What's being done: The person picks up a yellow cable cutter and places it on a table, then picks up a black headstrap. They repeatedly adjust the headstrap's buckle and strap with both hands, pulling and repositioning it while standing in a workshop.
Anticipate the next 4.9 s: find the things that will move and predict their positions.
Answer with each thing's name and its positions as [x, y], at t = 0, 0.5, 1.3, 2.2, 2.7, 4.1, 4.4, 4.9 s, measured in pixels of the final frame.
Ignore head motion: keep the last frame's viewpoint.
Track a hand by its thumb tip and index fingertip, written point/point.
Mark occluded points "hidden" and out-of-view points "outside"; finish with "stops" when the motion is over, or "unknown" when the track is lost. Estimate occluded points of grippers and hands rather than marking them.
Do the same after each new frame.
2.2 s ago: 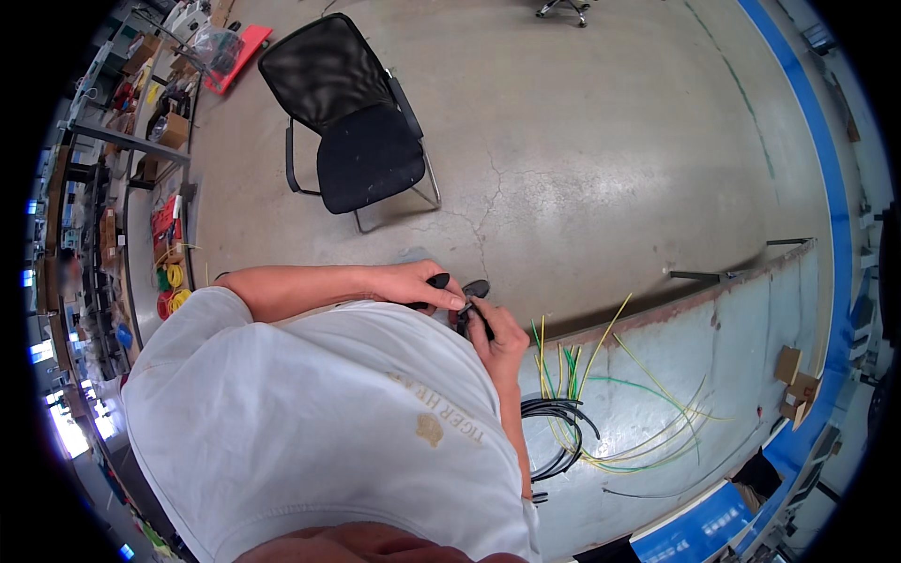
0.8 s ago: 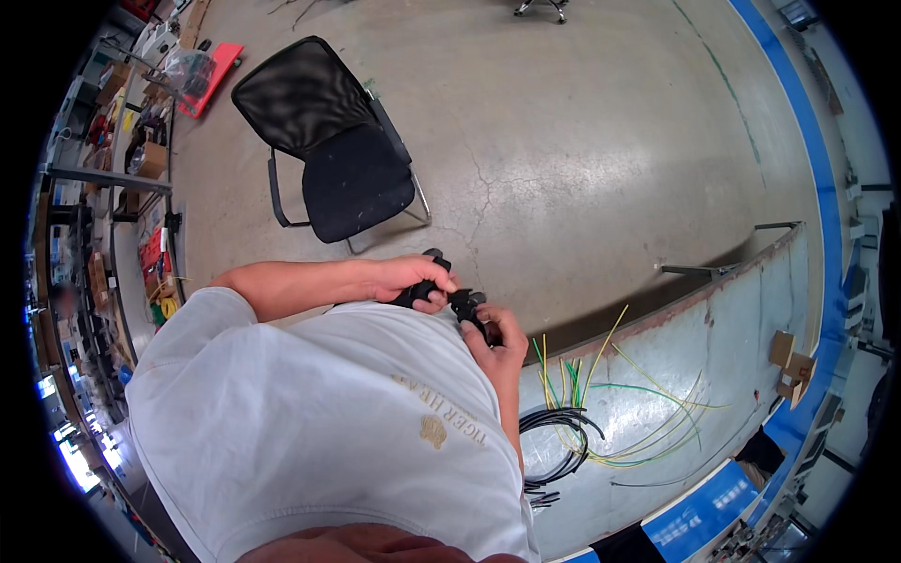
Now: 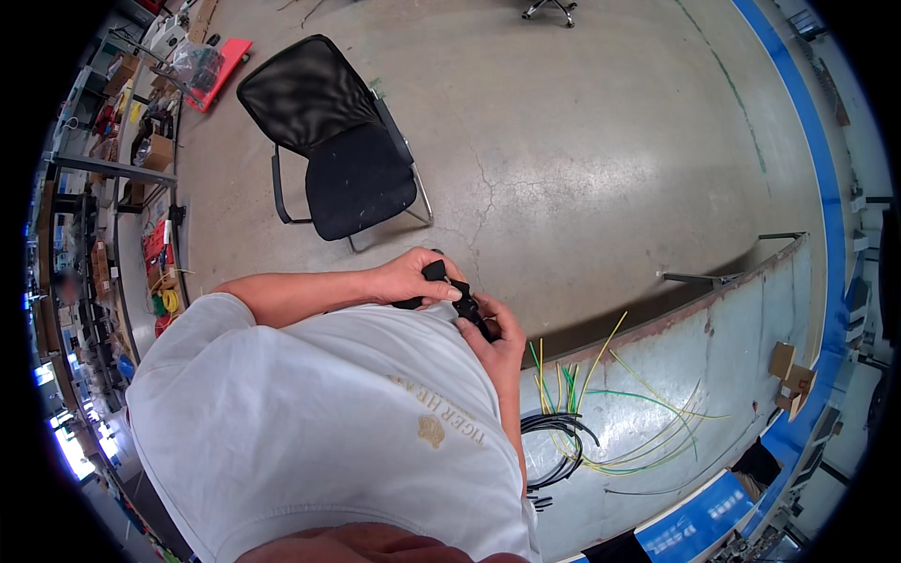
black strap with buckle: [463, 300] [466, 300] [472, 296] [483, 288] [479, 294] stops
left hand: [455, 296]/[458, 292] [455, 288]/[462, 287] [458, 279]/[462, 279] [472, 304]/[487, 279] [471, 313]/[484, 291] [476, 299]/[470, 314] [473, 295]/[458, 311] [473, 298]/[462, 310]
right hand: [459, 322]/[475, 297] [463, 321]/[471, 294] [463, 315]/[479, 318] [483, 297]/[483, 278] [497, 287]/[487, 300] [504, 293]/[498, 283] [487, 296]/[484, 291] [496, 300]/[492, 287]

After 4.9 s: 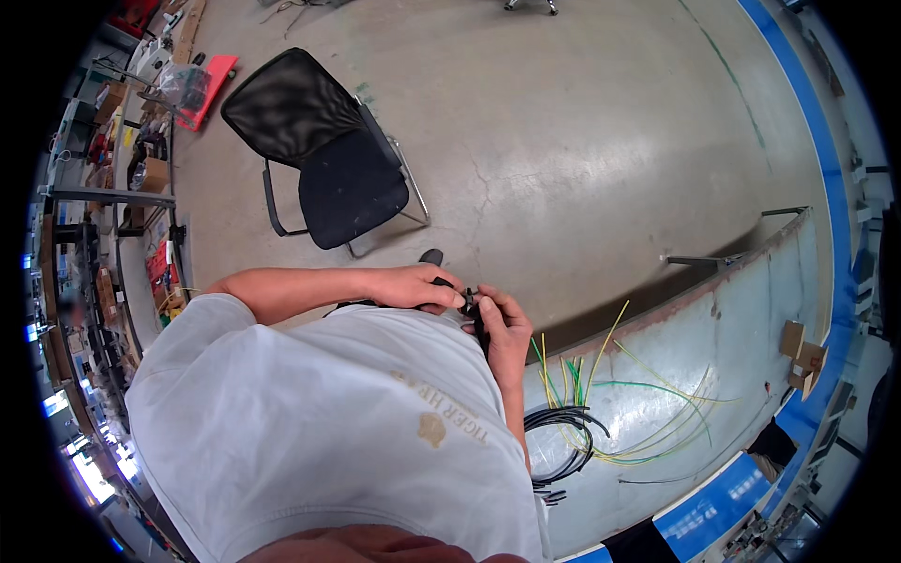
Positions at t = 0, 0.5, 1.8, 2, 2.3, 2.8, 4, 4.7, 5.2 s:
left hand: [460, 303]/[451, 316] [456, 302]/[430, 308] [466, 293]/[463, 309] [465, 286]/[460, 304] [473, 282]/[462, 299] [467, 267]/[450, 295] [460, 289]/[455, 302] [462, 292]/[447, 299] [460, 289]/[448, 298]
right hand: [484, 304]/[480, 290] [474, 307]/[462, 301] [493, 288]/[492, 282] [459, 332]/[477, 304] [461, 321]/[476, 306] [492, 366]/[504, 357] [468, 313]/[480, 281] [461, 314]/[476, 279] [455, 311]/[473, 278]

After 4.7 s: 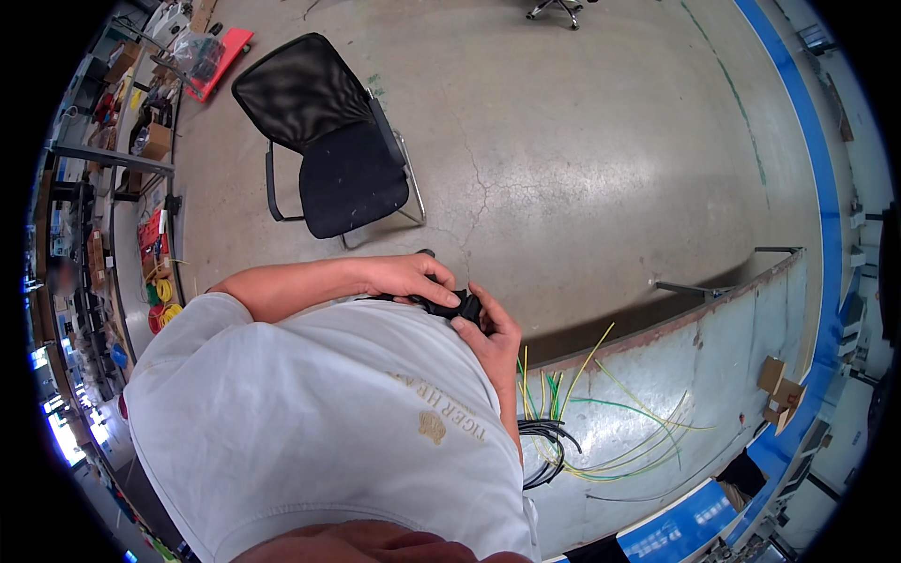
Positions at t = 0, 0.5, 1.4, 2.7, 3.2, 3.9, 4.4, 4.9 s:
left hand: [456, 302]/[440, 307] [454, 299]/[441, 306] [453, 290]/[448, 310] [448, 318]/[457, 295] [453, 304]/[462, 297] [441, 289]/[463, 294] [455, 290]/[454, 294] [453, 276]/[460, 281]
right hand: [452, 323]/[470, 289] [446, 319]/[467, 288] [444, 314]/[470, 299] [477, 309]/[473, 312] [453, 324]/[458, 314] [459, 314]/[467, 299] [462, 310]/[465, 297] [469, 306]/[473, 294]

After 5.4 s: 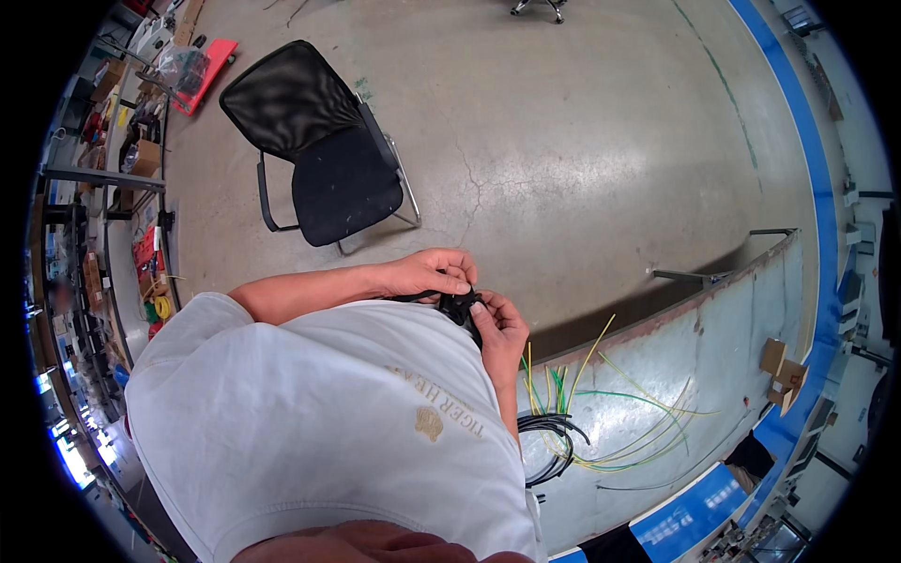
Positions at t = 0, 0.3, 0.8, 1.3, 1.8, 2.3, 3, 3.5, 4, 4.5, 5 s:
black strap with buckle: [459, 304] [458, 308] [458, 309] [455, 302] [455, 301] [453, 299] [453, 301] [462, 296] [469, 301] [474, 300] [484, 296]
left hand: [468, 287]/[474, 287] [467, 291]/[468, 287] [470, 294]/[473, 283] [465, 288]/[469, 279] [466, 289]/[469, 281] [468, 285]/[473, 281] [464, 292]/[472, 291] [464, 310]/[475, 295] [465, 314]/[478, 292] [467, 318]/[485, 288] [467, 303]/[483, 286]
right hand: [476, 307]/[478, 295] [477, 309]/[479, 297] [477, 304]/[479, 301] [465, 305]/[471, 302] [466, 306]/[474, 305] [466, 306]/[474, 303] [463, 310]/[471, 303] [475, 306]/[470, 303] [485, 313]/[480, 313] [491, 294]/[487, 303] [504, 294]/[490, 301]

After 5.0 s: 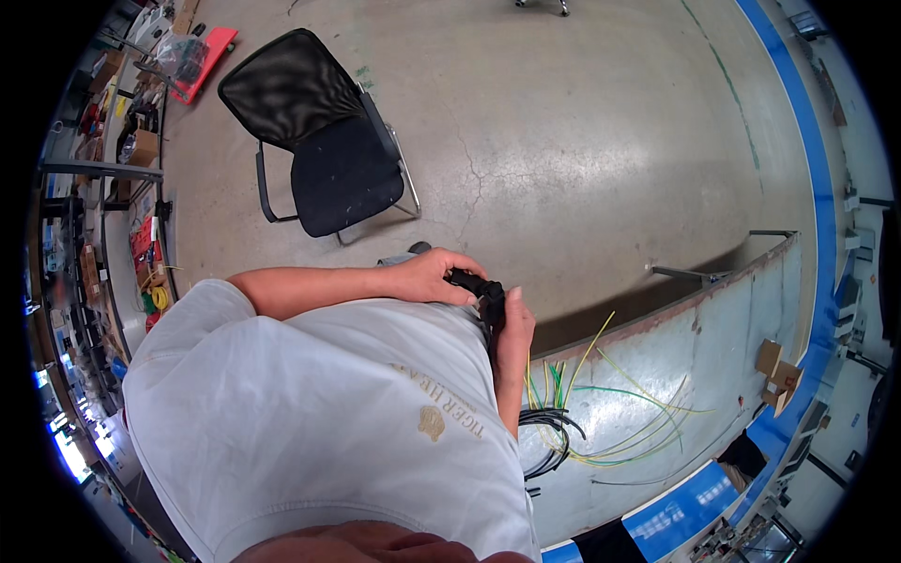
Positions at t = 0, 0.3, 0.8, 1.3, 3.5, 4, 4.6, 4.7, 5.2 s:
black strap with buckle: [487, 294] [480, 289] [483, 284] [488, 284] [497, 284] [504, 291] [509, 307] [516, 311] [519, 318]
left hand: [470, 301]/[486, 284] [465, 290]/[483, 282] [475, 273]/[475, 283] [477, 282]/[482, 283] [488, 288]/[480, 299] [497, 301]/[488, 309] [500, 306]/[488, 304] [508, 307]/[497, 302] [511, 318]/[496, 322]
right hand: [507, 292]/[493, 298] [506, 289]/[487, 293] [503, 287]/[482, 290] [507, 282]/[488, 285] [504, 295]/[496, 299] [508, 310]/[505, 302] [512, 333]/[509, 322] [513, 341]/[510, 330] [515, 346]/[516, 332]

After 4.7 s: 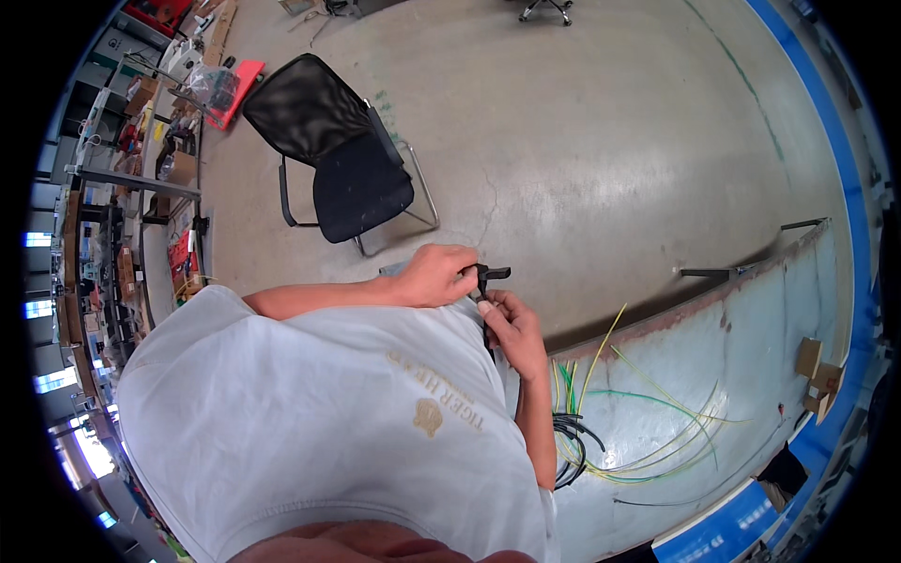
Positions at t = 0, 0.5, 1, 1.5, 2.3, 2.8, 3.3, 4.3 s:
black strap with buckle: [484, 277] [488, 286] [492, 289] [492, 295] [488, 279] [479, 274] [491, 298] [493, 321]
left hand: [473, 272]/[464, 268] [480, 286]/[466, 291] [487, 297]/[482, 305] [488, 288]/[472, 292] [482, 283]/[464, 287] [476, 264]/[473, 274] [482, 311]/[458, 304] [479, 314]/[480, 306]
right hand: [481, 309]/[483, 302] [482, 313]/[487, 302] [483, 316]/[487, 305] [485, 329]/[494, 314] [483, 304]/[488, 290] [481, 309]/[486, 296] [486, 329]/[492, 317] [487, 374]/[492, 361]

